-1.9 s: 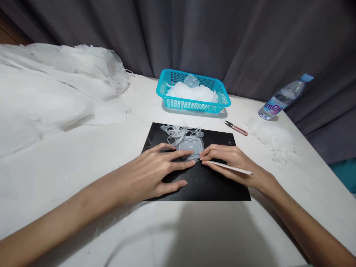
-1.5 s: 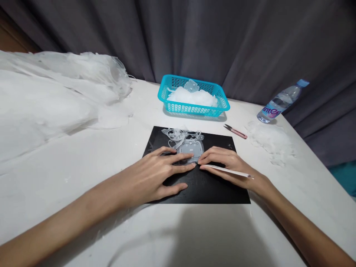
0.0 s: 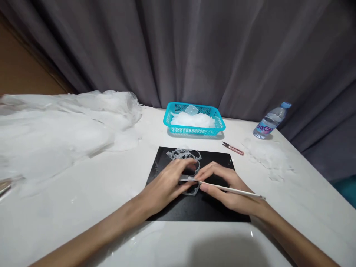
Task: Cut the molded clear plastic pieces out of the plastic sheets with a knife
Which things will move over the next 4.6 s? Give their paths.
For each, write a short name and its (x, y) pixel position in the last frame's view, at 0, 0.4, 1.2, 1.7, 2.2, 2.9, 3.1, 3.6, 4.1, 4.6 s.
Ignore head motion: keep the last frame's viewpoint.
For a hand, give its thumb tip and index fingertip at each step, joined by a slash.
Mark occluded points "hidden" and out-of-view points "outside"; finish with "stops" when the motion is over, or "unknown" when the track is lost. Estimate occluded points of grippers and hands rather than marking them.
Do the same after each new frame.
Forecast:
white craft knife: (233, 191) (229, 192) (214, 163) stops
stack of clear molded plastic pieces: (189, 179) (187, 178) (183, 183) (188, 188) (165, 159) (181, 182) (181, 186) (162, 158) (180, 174) (177, 173)
stringy clear plastic trimmings: (186, 159) (185, 160) (187, 163) (185, 162) (186, 168) (191, 168) (192, 169) (189, 178) (187, 185) hidden
left hand: (194, 181)/(196, 168) (196, 177)/(191, 177) (194, 175)/(190, 178) (196, 184)/(195, 185) (170, 148)/(168, 156) (193, 179)/(185, 179) (192, 179)/(183, 181) (169, 146)/(162, 151) (185, 169)/(178, 165) (186, 172)/(181, 165)
right hand: (206, 184)/(204, 183) (213, 168)/(207, 156) (209, 172)/(213, 161) (200, 184)/(195, 179) (213, 176)/(212, 184) (198, 184)/(192, 181) (199, 184)/(196, 187) (207, 179)/(207, 185) (199, 180)/(196, 182) unknown

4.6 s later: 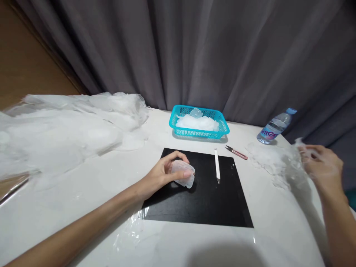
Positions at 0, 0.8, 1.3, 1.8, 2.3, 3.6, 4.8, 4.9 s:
stack of clear molded plastic pieces: (182, 174) (171, 129) hidden hidden hidden hidden hidden hidden
clear molded plastic sheet: hidden hidden hidden hidden hidden (143, 138) (179, 181) (179, 185)
left hand: (191, 173)/(185, 165) (180, 123)/(177, 122) (155, 128)/(152, 122) (135, 135)/(134, 134) (119, 129)/(123, 120) (146, 138)/(151, 136) (178, 179)/(180, 166) (178, 185)/(184, 166)

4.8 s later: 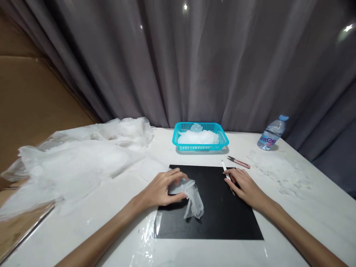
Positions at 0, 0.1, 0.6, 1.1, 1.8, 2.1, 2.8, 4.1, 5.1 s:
clear molded plastic sheet: (188, 196) (189, 199) (191, 200) (192, 192) (188, 200) (186, 207) (185, 205) (188, 203) (190, 207)
left hand: (187, 194)/(188, 181) (188, 199)/(191, 181) (187, 208)/(188, 183) (191, 187)/(183, 179) (189, 221)/(184, 210) (194, 193)/(195, 175) (191, 181)/(190, 183) (200, 187)/(199, 197) (208, 201)/(202, 197)
right hand: (227, 178)/(225, 176) (227, 178)/(225, 176) (226, 184)/(222, 184) (205, 210)/(205, 190) (212, 208)/(207, 195) (199, 246)/(203, 185) (201, 218)/(201, 188) (212, 205)/(213, 180) (212, 207)/(211, 201)

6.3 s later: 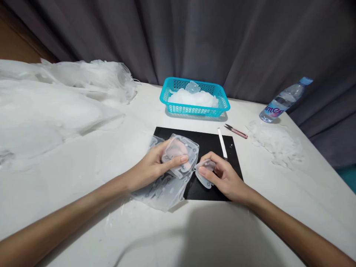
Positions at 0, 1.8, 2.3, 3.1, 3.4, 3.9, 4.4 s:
clear molded plastic sheet: (169, 174) (169, 173) (173, 175) (174, 174) (188, 162) (176, 145) (181, 156)
small clear plastic offcut: (205, 174) (326, 118) (289, 132) hidden hidden hidden hidden
left hand: (190, 158)/(183, 158) (194, 175)/(189, 162) (193, 162)/(188, 161) (177, 140)/(181, 139) (181, 115)/(181, 117) (173, 65)/(183, 101) (182, 102)/(184, 125)
right hand: (200, 169)/(200, 169) (322, 116)/(324, 105) (283, 124)/(287, 122) (209, 164)/(217, 169) (227, 129)/(227, 131) (203, 84)/(217, 77) (186, 135)/(186, 138)

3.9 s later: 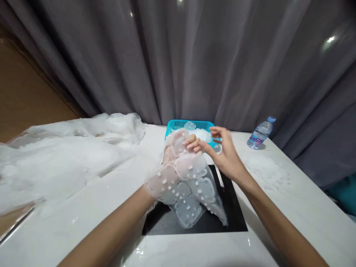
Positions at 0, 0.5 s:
clear molded plastic sheet: (186, 182) (190, 189)
left hand: (182, 128)/(189, 148) (188, 146)/(189, 161)
right hand: (201, 142)/(210, 132) (192, 172)/(192, 173)

